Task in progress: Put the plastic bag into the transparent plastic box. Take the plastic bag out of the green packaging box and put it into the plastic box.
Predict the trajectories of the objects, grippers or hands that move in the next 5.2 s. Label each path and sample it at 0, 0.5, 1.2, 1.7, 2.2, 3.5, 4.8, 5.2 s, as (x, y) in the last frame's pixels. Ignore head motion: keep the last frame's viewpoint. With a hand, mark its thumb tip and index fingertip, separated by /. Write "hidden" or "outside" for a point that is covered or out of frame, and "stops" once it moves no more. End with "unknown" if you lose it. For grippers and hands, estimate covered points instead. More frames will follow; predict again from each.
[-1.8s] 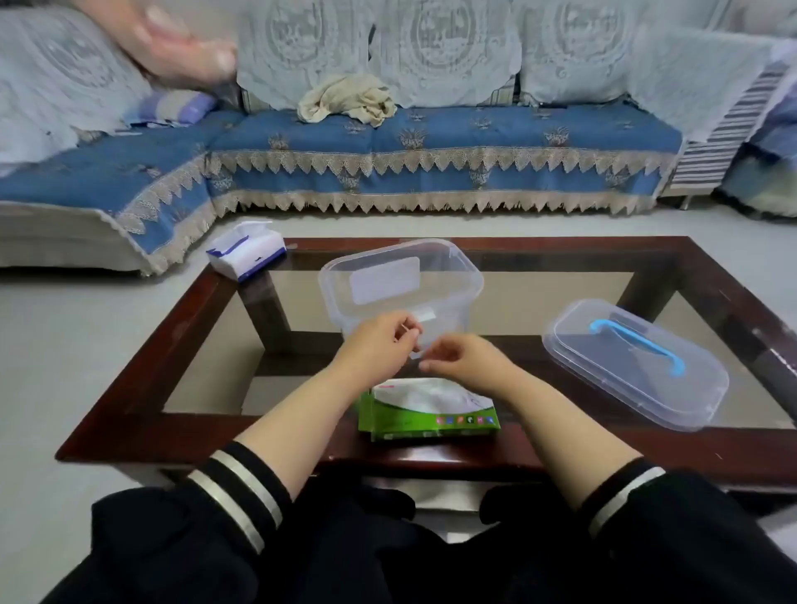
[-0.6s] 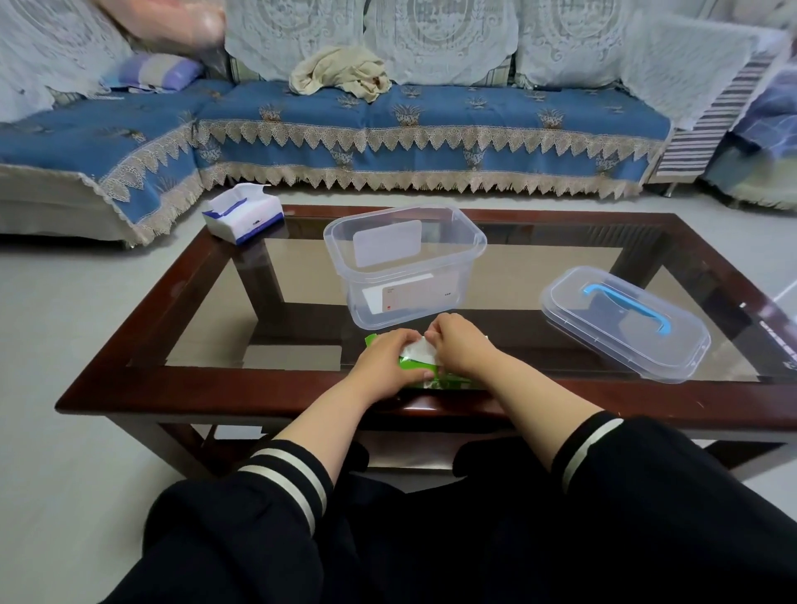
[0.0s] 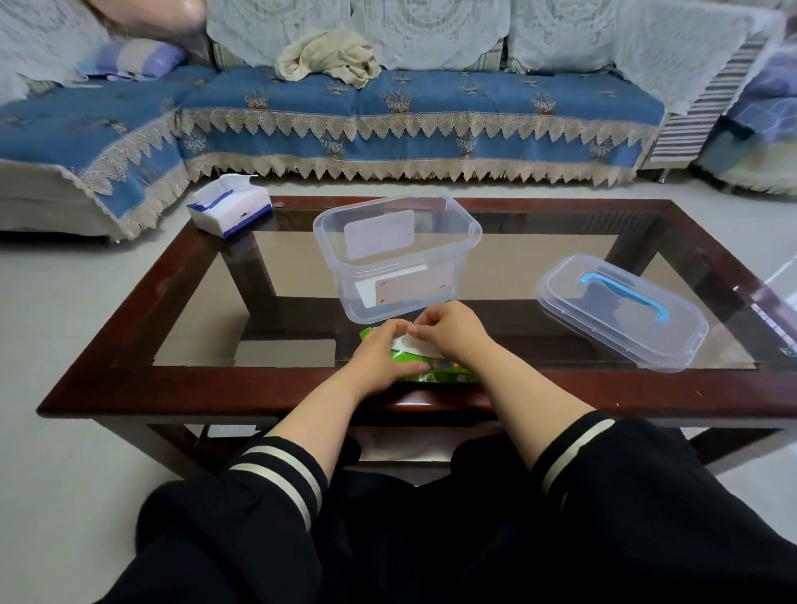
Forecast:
clear plastic glove: (416, 341) (422, 328) (425, 257) (409, 231) (407, 213) (379, 257) stops
left hand: (426, 366)/(413, 330) (427, 363)/(416, 337) (362, 188)/(399, 223) (391, 200)/(404, 168) (352, 208)/(352, 163) (355, 244)/(366, 211) (405, 387)/(397, 318) (409, 383)/(405, 314)
right hand: (408, 326)/(411, 332) (419, 295)/(422, 305) (469, 220)/(464, 213) (439, 176)/(417, 207) (476, 175)/(489, 153) (380, 267)/(372, 229) (415, 346)/(413, 335) (423, 327)/(424, 330)

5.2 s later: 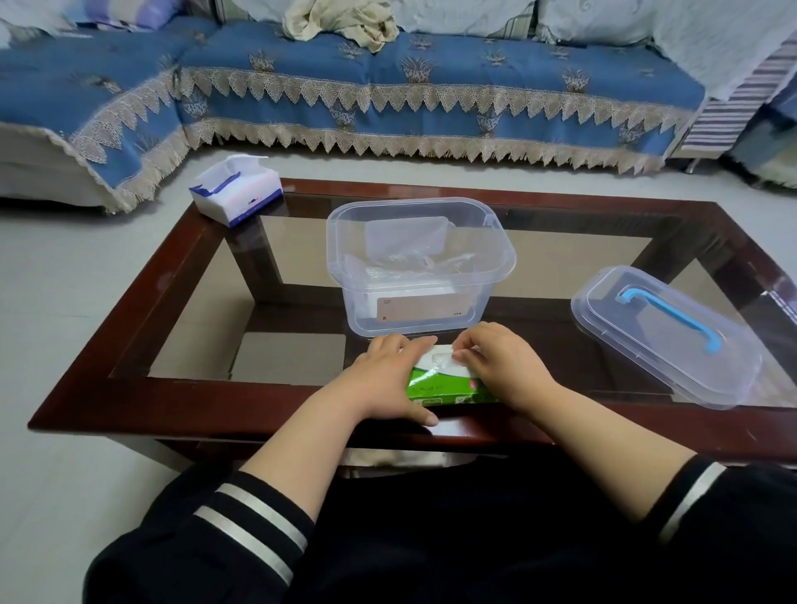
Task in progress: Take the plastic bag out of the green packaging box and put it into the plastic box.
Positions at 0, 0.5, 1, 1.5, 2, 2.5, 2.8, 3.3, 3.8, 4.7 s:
green and white glove packaging box: (443, 379) (439, 373) (434, 371) (447, 358) (436, 367) (433, 367) (433, 366) (424, 369) (430, 369) (444, 368)
clear plastic glove: hidden hidden (440, 351) (469, 311) (478, 61) (382, 249) (380, 273) (408, 268) stops
clear plastic glove: hidden hidden hidden hidden hidden hidden hidden hidden (415, 353) (468, 99)
left hand: (440, 415)/(435, 333) (444, 394)/(442, 333) (443, 393)/(439, 337) (444, 379)/(441, 326) (423, 385)/(425, 327) (416, 384)/(420, 328) (418, 383)/(421, 328) (427, 391)/(423, 330) (430, 387)/(428, 333) (445, 368)/(436, 326)
right hand: (456, 351)/(457, 354) (443, 359)/(442, 340) (447, 333)/(449, 342) (499, 267)/(493, 274) (524, 16)/(527, 19) (400, 273)/(402, 269) (411, 276)/(398, 268) (417, 364)/(423, 347) (418, 356)/(425, 352) (489, 52)/(496, 52)

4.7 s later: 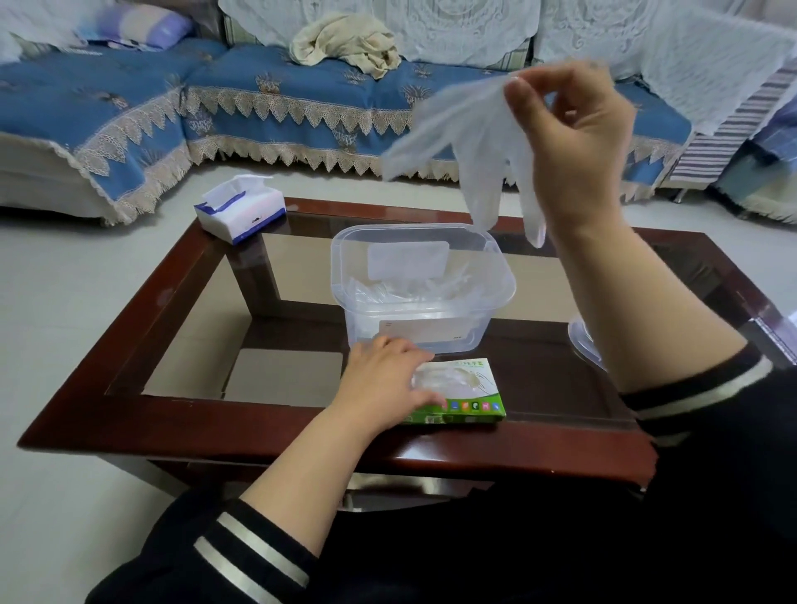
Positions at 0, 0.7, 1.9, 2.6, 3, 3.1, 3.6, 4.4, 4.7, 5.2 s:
green and white glove packaging box: (443, 391) (439, 388) (436, 404) (428, 401) (426, 400) (426, 401) (423, 400) (428, 400) (439, 402) (445, 401)
clear plastic glove: (476, 139) (385, 277) (419, 276) hidden hidden hidden hidden hidden hidden hidden
clear plastic glove: hidden hidden (451, 387) (465, 316) (461, 189) (439, 237) (437, 277) (423, 275) stops
clear plastic glove: hidden hidden hidden hidden hidden hidden hidden (428, 378) (441, 368) (448, 365)
left hand: (444, 391)/(436, 349) (439, 358)/(437, 359) (448, 386)/(443, 379) (454, 278)/(456, 284) (450, 187)/(437, 195) (432, 240)/(424, 243) (420, 301)/(414, 308) (443, 410)/(436, 368) (442, 406)/(431, 370) (447, 401)/(434, 370)
right hand: (496, 96)/(501, 97) (412, 302)/(400, 288) (447, 418)/(446, 364) (447, 420)/(448, 374) (446, 419)/(445, 360) (445, 419)/(445, 360) (446, 417)/(440, 353) (436, 367)/(438, 373) (456, 344)/(457, 354) (448, 376)/(454, 334)

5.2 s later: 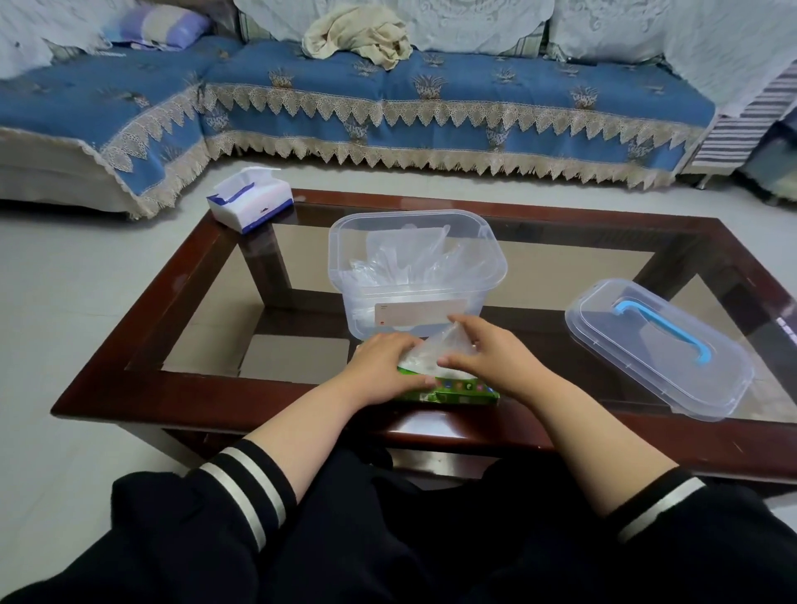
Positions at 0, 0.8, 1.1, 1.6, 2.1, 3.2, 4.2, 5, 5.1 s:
green and white glove packaging box: (436, 380) (437, 378) (436, 376) (433, 374) (429, 377) (415, 376) (416, 376) (424, 380) (426, 379)
clear plastic glove: (442, 347) (511, 122) (416, 188) (396, 265) (396, 265) hidden hidden hidden hidden
clear plastic glove: hidden hidden hidden hidden hidden (444, 280) (432, 265) (414, 257) (414, 257)
left hand: (437, 380)/(427, 351) (445, 378)/(439, 339) (447, 364)/(441, 355) (434, 351)/(435, 353) (438, 347)/(437, 347) (414, 228)/(413, 236) (424, 266)/(414, 277) (437, 380)/(429, 336) (440, 378)/(434, 338)
right hand: (438, 356)/(446, 317) (553, 90)/(540, 89) (392, 217)/(388, 210) (384, 242)/(384, 267) (439, 395)/(447, 342) (443, 400)/(445, 345) (442, 400)/(442, 344) (421, 361)/(427, 358) (424, 355)/(428, 358)

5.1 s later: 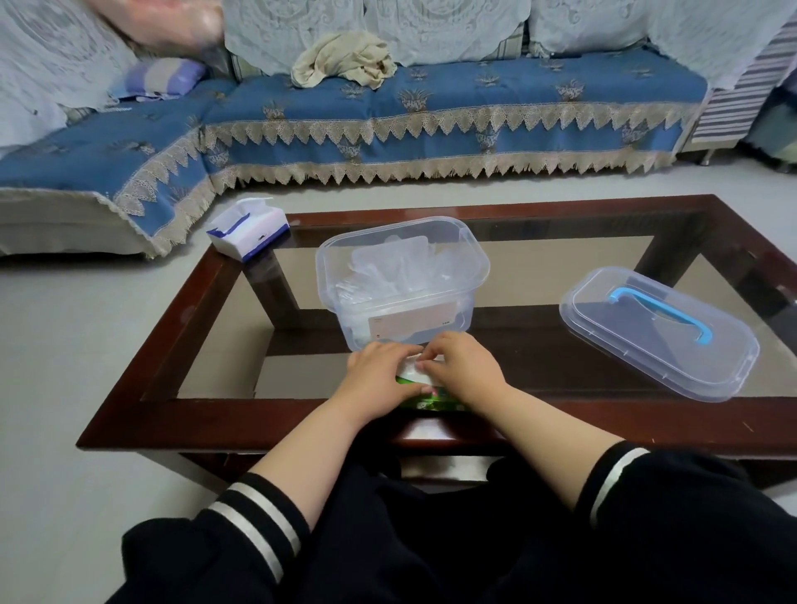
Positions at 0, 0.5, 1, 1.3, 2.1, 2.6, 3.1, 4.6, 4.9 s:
clear plastic glove: (417, 365) (432, 354) (387, 207) (373, 260) (397, 262) stops
left hand: (433, 382)/(425, 344) (432, 385)/(425, 362) (430, 386)/(430, 344) (429, 363)/(432, 352) (434, 363)/(428, 362) (424, 353)/(422, 359) (425, 351)/(423, 357) (435, 349)/(434, 356) (425, 393)/(402, 339)
right hand: (416, 361)/(421, 363) (440, 319)/(436, 325) (404, 155)/(409, 151) (390, 262)/(389, 263) (414, 279)/(419, 297) (422, 412)/(418, 360) (423, 406)/(430, 355) (425, 402)/(435, 360) (414, 388)/(418, 344)

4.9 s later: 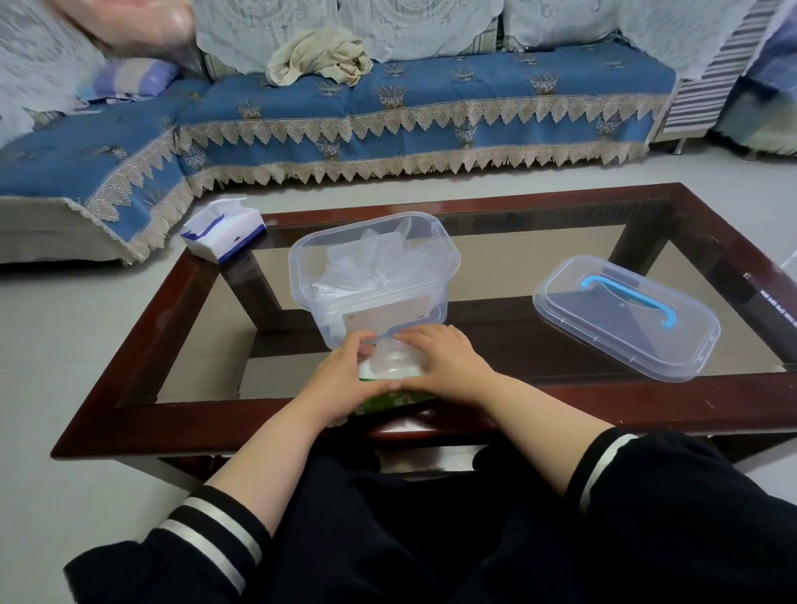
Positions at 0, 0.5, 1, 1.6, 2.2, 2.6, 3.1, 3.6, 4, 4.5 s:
green and white glove packaging box: (387, 386) (395, 386) (400, 378) (410, 385) (404, 375) (405, 374) (407, 376) (404, 377) (403, 373) (395, 376)
clear plastic glove: (394, 355) (394, 355) (415, 330) (416, 344) (374, 321) (428, 259) (382, 240) (366, 269) stops
left hand: (401, 386)/(377, 334) (400, 388)/(391, 338) (399, 382)/(395, 345) (428, 406)/(404, 339) (415, 388)/(403, 357) (423, 401)/(399, 333) (419, 395)/(400, 343) (417, 376)/(406, 335) (400, 357)/(396, 351) (402, 346)/(401, 352)
right hand: (389, 382)/(393, 339) (393, 331)/(390, 341) (427, 288)/(411, 299) (417, 323)/(419, 346) (366, 327)/(348, 319) (469, 194)/(468, 184) (337, 245)/(349, 236) (335, 227)/(332, 256) (395, 311)/(400, 324) (397, 366)/(399, 352)

